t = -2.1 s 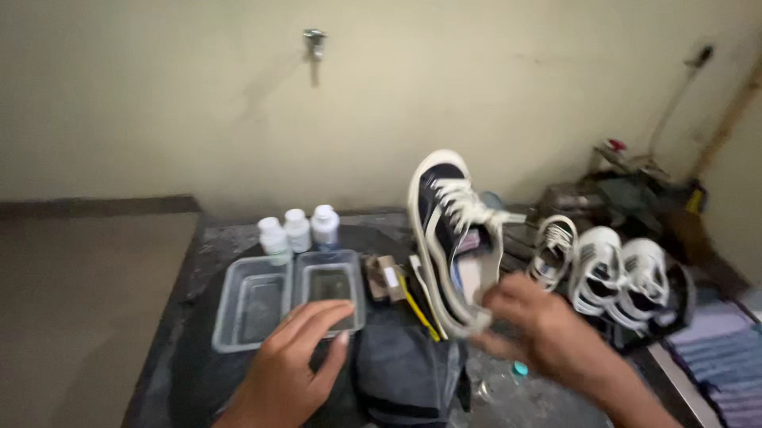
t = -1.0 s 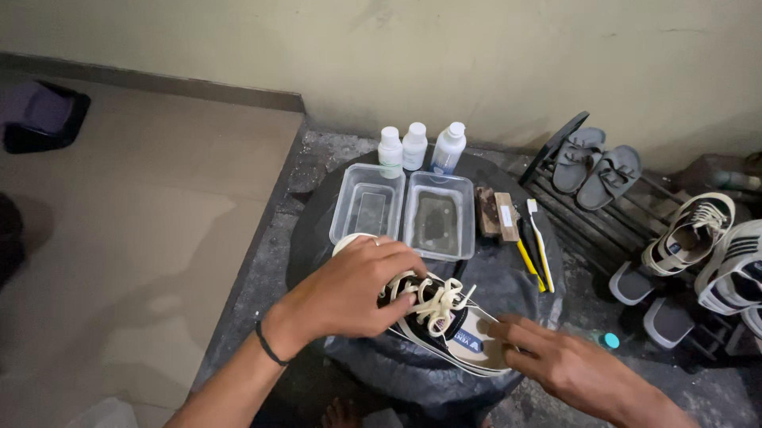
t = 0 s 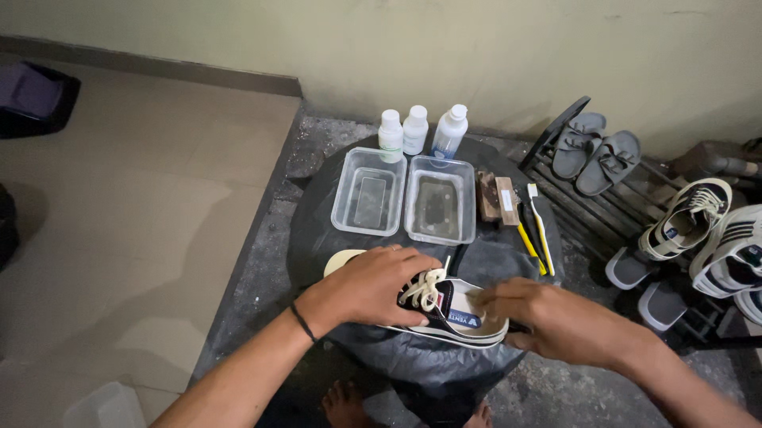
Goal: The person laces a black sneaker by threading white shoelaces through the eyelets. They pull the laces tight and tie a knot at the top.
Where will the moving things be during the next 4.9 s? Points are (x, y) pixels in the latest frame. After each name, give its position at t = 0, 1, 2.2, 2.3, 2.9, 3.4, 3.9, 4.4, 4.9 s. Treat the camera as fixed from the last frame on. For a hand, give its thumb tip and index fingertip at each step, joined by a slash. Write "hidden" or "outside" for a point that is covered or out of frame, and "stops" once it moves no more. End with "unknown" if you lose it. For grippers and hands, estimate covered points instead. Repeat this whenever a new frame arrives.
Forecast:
black sneaker with cream toe cap: (426, 304) (415, 307) stops
left hand: (422, 322)/(439, 267) (412, 297)/(427, 275) (416, 294)/(420, 277) (415, 292)/(416, 281) (431, 280)/(420, 283) (435, 285)/(427, 275) (429, 282)/(435, 272) (428, 286)/(434, 281) (425, 281)/(431, 282)
right hand: (508, 349)/(483, 333) (453, 297)/(453, 286) (445, 285)/(437, 263) (445, 286)/(435, 272) (443, 283)/(449, 288) (451, 295)/(456, 296) (438, 288)/(446, 293) (449, 282)/(454, 292) (457, 280)/(465, 287)

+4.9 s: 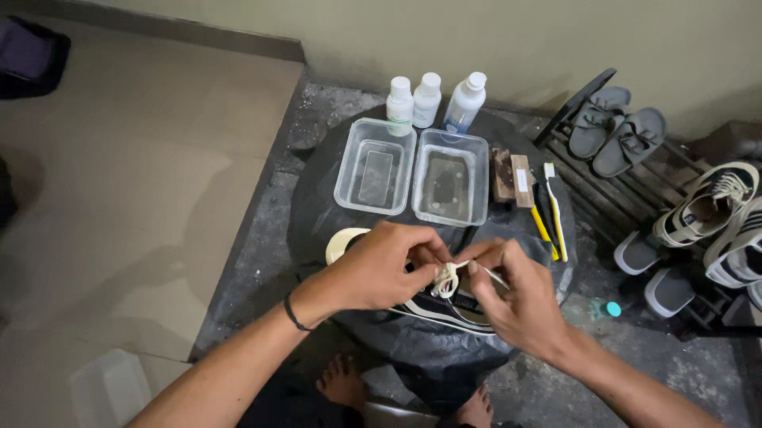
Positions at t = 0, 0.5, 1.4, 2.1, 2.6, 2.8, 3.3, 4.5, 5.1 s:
black sneaker with cream toe cap: (421, 294) (422, 295) (423, 296) (421, 295) (428, 294) (428, 301) (431, 287) stops
white shoelace: (448, 277) (454, 281) (455, 275) (450, 282) (462, 277) (464, 277) (449, 270) (462, 276) (458, 276)
left hand: (437, 266)/(443, 267) (448, 279)/(451, 275) (440, 271)/(444, 272) (445, 273)/(440, 275) (451, 281)/(446, 273) (455, 279)/(449, 277) (447, 261)/(449, 255) (464, 263)/(461, 263) (460, 259)/(457, 258)
right hand: (472, 266)/(480, 274) (488, 255)/(500, 263) (478, 277)/(492, 284) (459, 281)/(456, 277) (468, 279)/(474, 276) (467, 272)/(467, 269) (474, 292)/(475, 291) (472, 275)/(473, 269) (467, 284)/(466, 284)

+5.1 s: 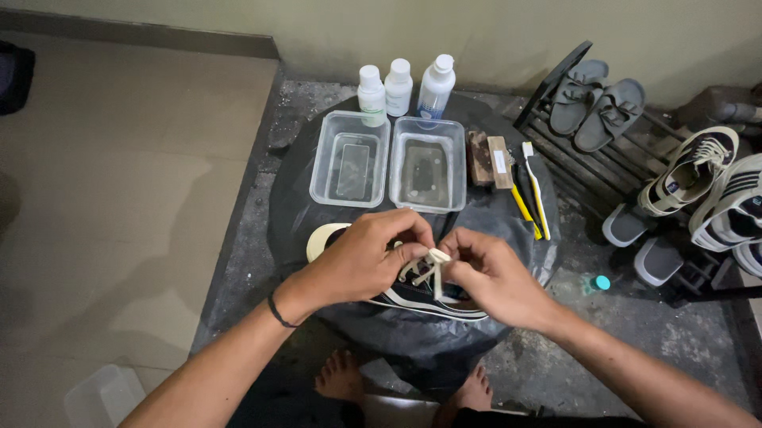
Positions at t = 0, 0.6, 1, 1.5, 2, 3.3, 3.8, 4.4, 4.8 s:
white shoelace: (431, 264) (422, 260) (425, 259) (439, 252) (439, 251) (430, 261) (425, 273) (423, 275) (432, 266)
left hand: (429, 247)/(426, 246) (408, 240)/(418, 234) (422, 228)/(419, 225) (433, 262)/(430, 261) (435, 259)/(427, 268) (426, 283)/(444, 221) (420, 291)/(440, 243) (412, 303)/(437, 252) (404, 309)/(418, 280)
right hand: (442, 270)/(442, 271) (436, 282)/(436, 273) (432, 276)/(439, 271) (441, 265)/(447, 250) (441, 260)/(445, 238) (436, 265)/(422, 250) (434, 263)/(432, 265) (432, 261)/(424, 261) (445, 257)/(441, 255)

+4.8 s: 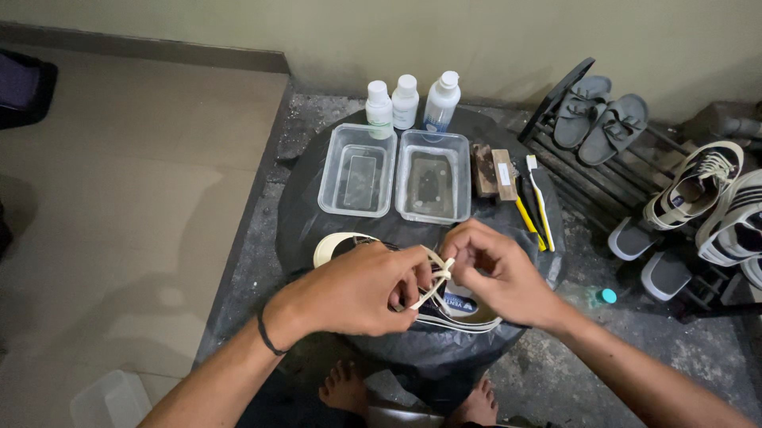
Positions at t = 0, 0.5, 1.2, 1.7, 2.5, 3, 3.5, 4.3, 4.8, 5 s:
black sneaker with cream toe cap: (421, 289) (410, 277) (408, 278) (408, 278) (418, 290) (421, 290) (420, 289) (421, 291) (420, 282) (418, 290)
white shoelace: (438, 275) (436, 276) (416, 265) (409, 269) (416, 305) (418, 304) (423, 270) (414, 303) (421, 290) (411, 307)
left hand: (410, 316)/(424, 288) (423, 326)/(414, 332) (431, 369)/(391, 376) (441, 363)/(383, 365) (428, 267)/(415, 267) (422, 264)/(410, 270) (442, 269)/(420, 264) (435, 275)/(419, 279) (417, 331)/(405, 328) (427, 285)/(408, 280)
right hand: (451, 266)/(446, 264) (459, 242)/(455, 231) (554, 239)/(532, 238) (456, 305)/(447, 299) (437, 257)/(436, 251) (438, 249)/(435, 246) stops

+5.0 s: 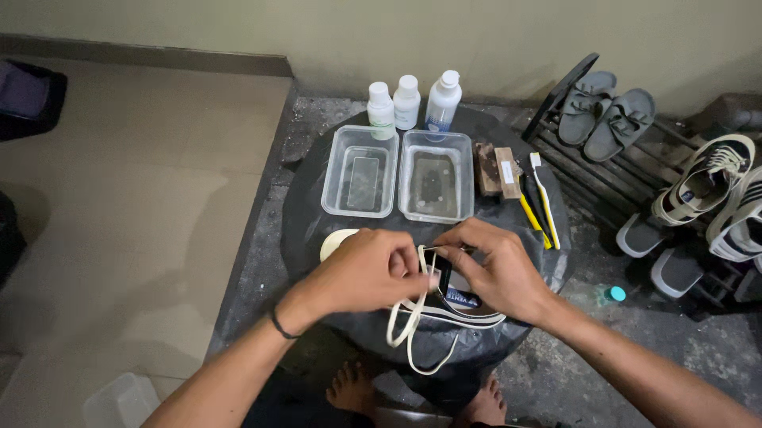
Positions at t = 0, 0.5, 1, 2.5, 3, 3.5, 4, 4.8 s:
white shoelace: (414, 307) (417, 302) (420, 294) (419, 290) (421, 286) (427, 275) (429, 264) (447, 245)
left hand: (429, 284)/(410, 280) (421, 271)/(410, 274) (416, 296)/(397, 300) (410, 291)/(410, 282) (411, 288)/(411, 290) (420, 278)/(417, 285) (430, 267)/(427, 277) (430, 270)/(429, 271)
right hand: (441, 247)/(434, 243) (441, 253)/(434, 248) (444, 248)/(430, 242) (436, 261)/(440, 257) (433, 282)/(430, 280) (454, 236)/(450, 248) (456, 255)/(445, 253) (457, 230)/(446, 246)

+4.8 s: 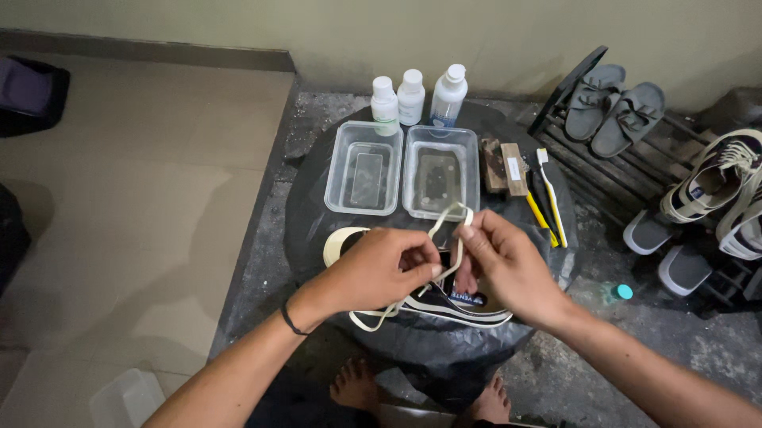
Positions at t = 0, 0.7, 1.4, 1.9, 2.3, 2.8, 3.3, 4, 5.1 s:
white shoelace: (452, 244) (449, 244) (435, 231) (421, 250) (402, 290) (402, 294) (400, 295) (400, 289) (388, 293)
left hand: (435, 269)/(433, 270) (420, 247)/(429, 249) (407, 253)/(403, 256) (412, 268)/(396, 279) (413, 276)/(400, 281) (430, 274)/(420, 265) (413, 262)/(408, 266) (411, 253)/(405, 275) (410, 263)/(403, 271)
right hand: (463, 228)/(451, 244) (474, 228)/(463, 240) (473, 235)/(469, 245) (463, 266)/(470, 230) (443, 256)/(446, 251) (442, 257)/(447, 252) (441, 252)/(445, 249) (433, 261)/(425, 261) (427, 266)/(421, 257)

